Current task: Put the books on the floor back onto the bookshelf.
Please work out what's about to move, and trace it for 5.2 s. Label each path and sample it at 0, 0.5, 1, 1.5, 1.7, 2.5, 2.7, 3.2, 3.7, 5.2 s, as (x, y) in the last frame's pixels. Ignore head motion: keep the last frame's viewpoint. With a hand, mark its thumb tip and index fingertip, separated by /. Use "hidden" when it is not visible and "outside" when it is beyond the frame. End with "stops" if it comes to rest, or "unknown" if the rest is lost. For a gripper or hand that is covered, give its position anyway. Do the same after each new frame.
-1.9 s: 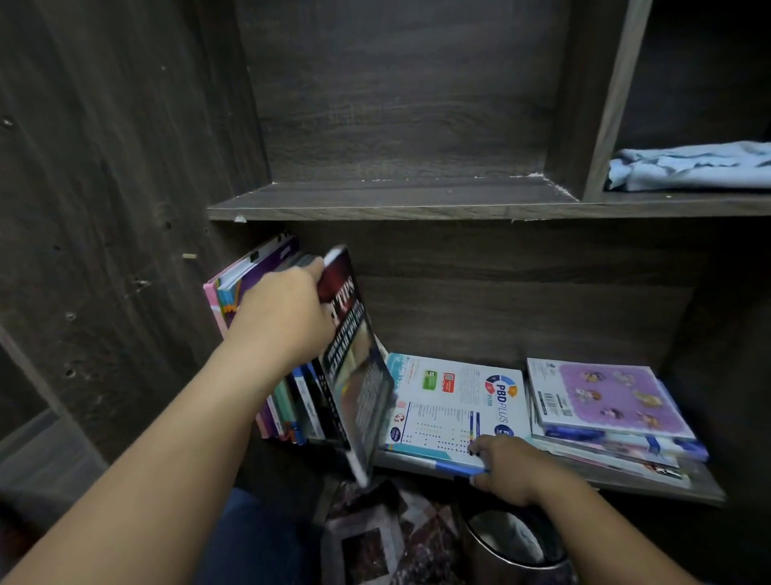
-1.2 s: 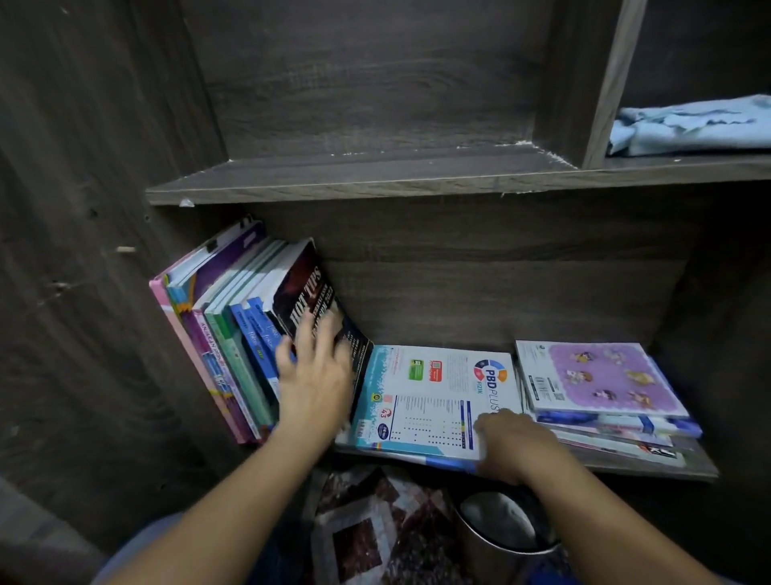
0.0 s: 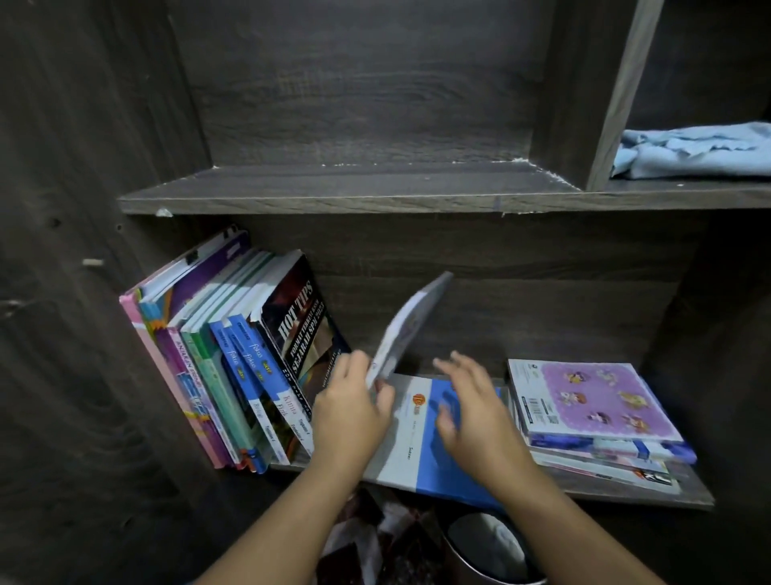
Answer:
black Hot Tips book: (301, 338) (301, 338) (301, 338) (301, 338) (301, 338) (300, 413) (302, 411) (280, 426) (276, 429) (304, 398)
teal and white PBD Plus Fizik book: (404, 332) (333, 353) (282, 424) (144, 503) (86, 546) (90, 513) (129, 512) (88, 536) (115, 540) (234, 372)
left hand: (384, 382)/(369, 371) (295, 318)/(288, 285) (250, 343)/(270, 276) (135, 364)/(162, 310) (97, 389)/(137, 320) (121, 359)/(152, 290) (153, 363)/(183, 296) (115, 375)/(143, 330) (129, 391)/(156, 348) (223, 418)/(203, 321)
right hand: (443, 401)/(432, 355) (407, 453)/(392, 430) (377, 408)/(361, 383) (274, 348)/(252, 276) (264, 356)/(234, 291) (279, 332)/(294, 294) (289, 332)/(305, 295) (222, 315)/(264, 292) (205, 323)/(257, 281) (265, 315)/(272, 281)

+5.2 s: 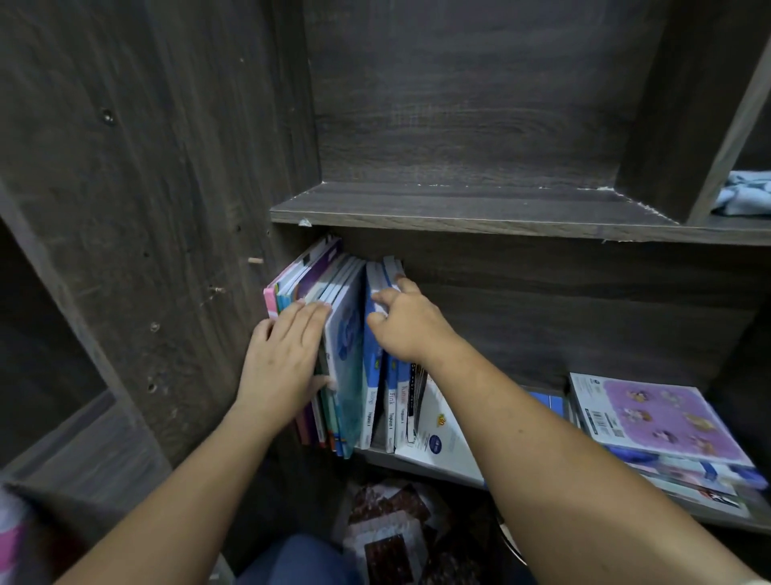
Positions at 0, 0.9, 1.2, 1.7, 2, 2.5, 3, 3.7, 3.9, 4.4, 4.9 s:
black Hot Tips book: (416, 386) (388, 340) (399, 349) (399, 349) (399, 349) (399, 349) (399, 349) (399, 349) (399, 349) (396, 374) (400, 376)
blue and white Fokus Kimia book: (458, 434) (458, 434) (458, 434) (505, 432) (506, 420) (497, 348) (452, 374) (433, 374) (396, 425) (318, 467) (298, 467)
left hand: (328, 399)/(317, 314) (330, 396)/(290, 318) (383, 419)/(369, 353) (478, 488)/(471, 438) (498, 463)/(475, 432) (460, 367)/(438, 350) (415, 339)/(398, 305) (396, 348)/(409, 283) (381, 356)/(391, 299) (328, 354)/(349, 289) (310, 378)/(334, 313)
right hand: (373, 313)/(374, 284) (381, 400)/(386, 331) (460, 426)/(442, 390) (556, 506)/(533, 435) (548, 455)/(527, 429) (515, 409)/(515, 370) (476, 439)/(467, 422) (464, 449)/(451, 430) (461, 447)/(445, 425) (404, 345)/(391, 296) (383, 328)/(397, 312)

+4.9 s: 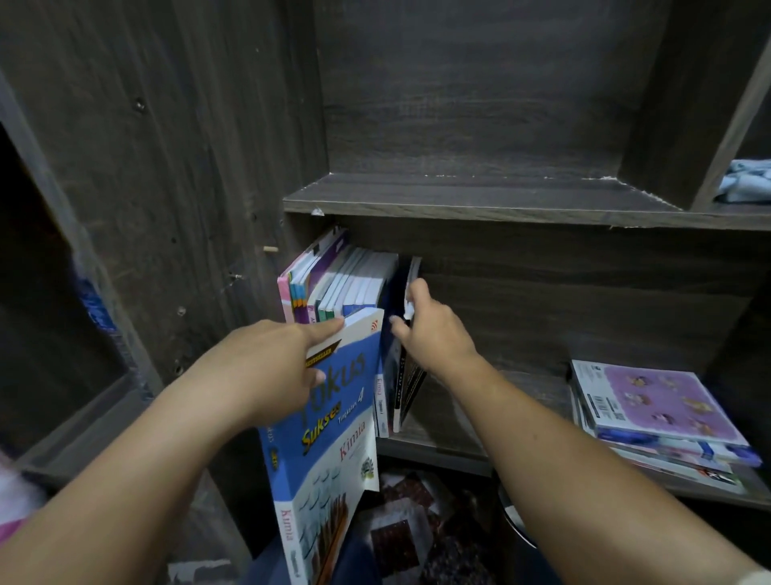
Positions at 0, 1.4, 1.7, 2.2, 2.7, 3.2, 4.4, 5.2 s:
black Hot Tips book: (410, 362) (448, 337) (429, 351) (416, 328) (416, 328) (412, 329) (406, 337) (403, 329)
blue and white Fokus Kimia book: (328, 440) (399, 355) (394, 360) (382, 367) stops
left hand: (328, 361)/(349, 299) (405, 349)/(390, 282) (399, 346)/(388, 281) (390, 341)/(393, 280) (399, 366)/(351, 289) (384, 378)/(334, 300) (363, 302)/(327, 271) (357, 313)/(333, 286)
right hand: (394, 315)/(407, 299) (443, 377)/(447, 371) (428, 395)/(430, 379) (409, 371)/(407, 340) (386, 432)/(415, 346) (383, 435)/(415, 349) (419, 342)/(425, 342) (410, 325)/(405, 316)

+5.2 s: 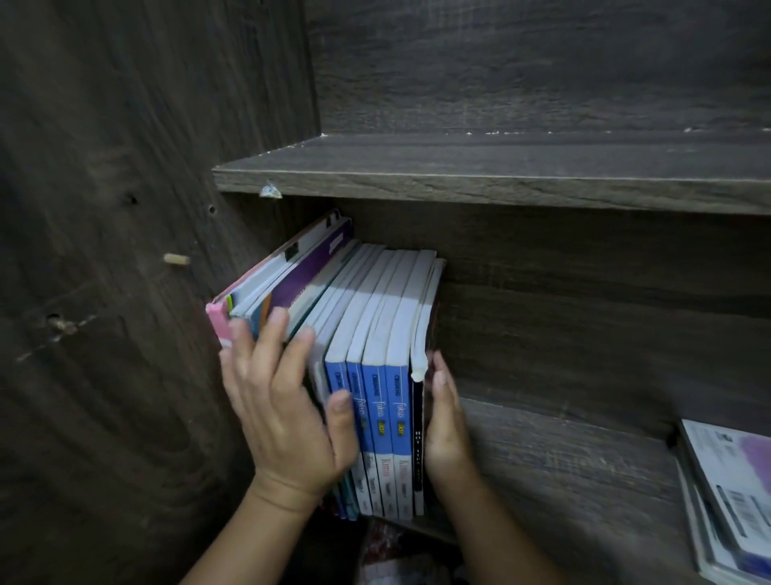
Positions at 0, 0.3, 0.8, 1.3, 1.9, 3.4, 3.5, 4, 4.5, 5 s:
black Hot Tips book: (423, 374) (418, 370) (419, 372) (416, 372) (413, 372) (409, 457) (409, 457) (409, 457) (409, 457) (427, 469)
left hand: (339, 370)/(304, 317) (351, 366)/(323, 308) (337, 413)/(266, 360) (319, 403)/(263, 343) (287, 402)/(282, 320) (264, 419)/(177, 298) (240, 424)/(196, 296) (121, 485)/(173, 272) (79, 501)/(175, 282) (122, 474)/(220, 277)
right hand: (434, 371)/(428, 345) (420, 372)/(428, 336) (402, 434)/(432, 367) (382, 454)/(425, 378) (378, 442)/(428, 341) (273, 338)/(306, 297) (270, 347)/(301, 279) (286, 344)/(284, 305) (259, 370)/(288, 316) (288, 361)/(308, 309)

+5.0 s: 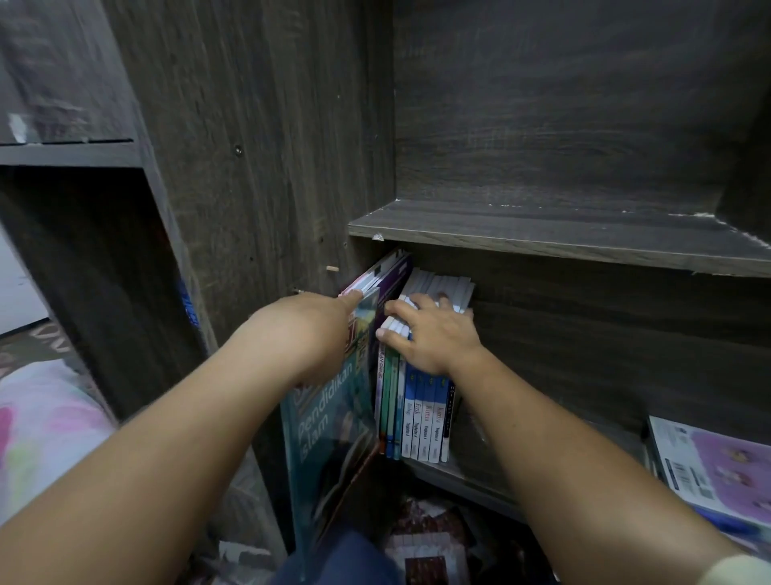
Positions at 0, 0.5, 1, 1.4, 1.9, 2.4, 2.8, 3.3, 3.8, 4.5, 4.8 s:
black Hot Tips book: (452, 404) (462, 405) (461, 406) (462, 405) (460, 401) (449, 398) (447, 384) (445, 377) (446, 370) stops
teal Pendidikan Islam book: (331, 422) (341, 382) (384, 345) (379, 371) (387, 371) (374, 375) (365, 391) (365, 391) (365, 391) hidden hidden
left hand: (317, 360)/(358, 278) (331, 305)/(382, 244) (345, 302)/(380, 218) (366, 333)/(363, 293) (381, 342)/(375, 304) (369, 371)/(362, 336) (366, 335)/(361, 308) (385, 384)/(367, 326) (376, 386)/(379, 318) (588, 457)/(593, 425) (670, 507)/(680, 475)
right hand: (378, 329)/(385, 305) (399, 332)/(401, 307) (399, 332)/(401, 308) (400, 334)/(403, 310) (408, 318)/(400, 310) (399, 313)/(393, 307) (416, 301)/(418, 274) (409, 390)/(427, 304) (417, 398)/(449, 301) (668, 528)/(669, 508) outside/(762, 522)

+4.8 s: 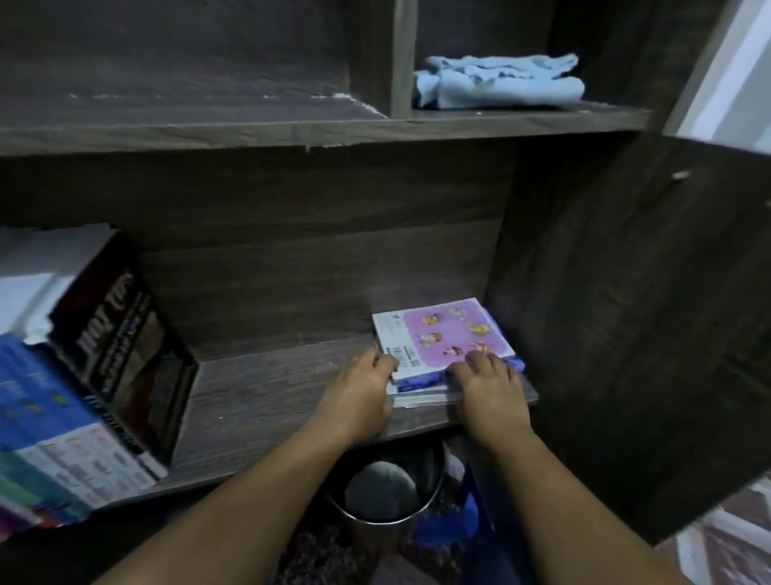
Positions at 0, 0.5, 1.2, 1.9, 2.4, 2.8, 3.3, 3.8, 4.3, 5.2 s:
bunch of illustrated paperback books: hidden hidden outside outside outside outside outside (591, 498) (394, 353) (266, 355)
left hand: (393, 393)/(396, 359) (428, 392)/(417, 355) (648, 576)/(636, 540) outside outside outside outside (632, 533)/(614, 514) (366, 360)/(373, 331) (225, 352)/(180, 292)
right hand: (460, 395)/(451, 366) (474, 382)/(464, 340) outside/(673, 575) outside outside outside outside (766, 579)/(730, 540) (423, 322)/(413, 310) (287, 403)/(263, 347)

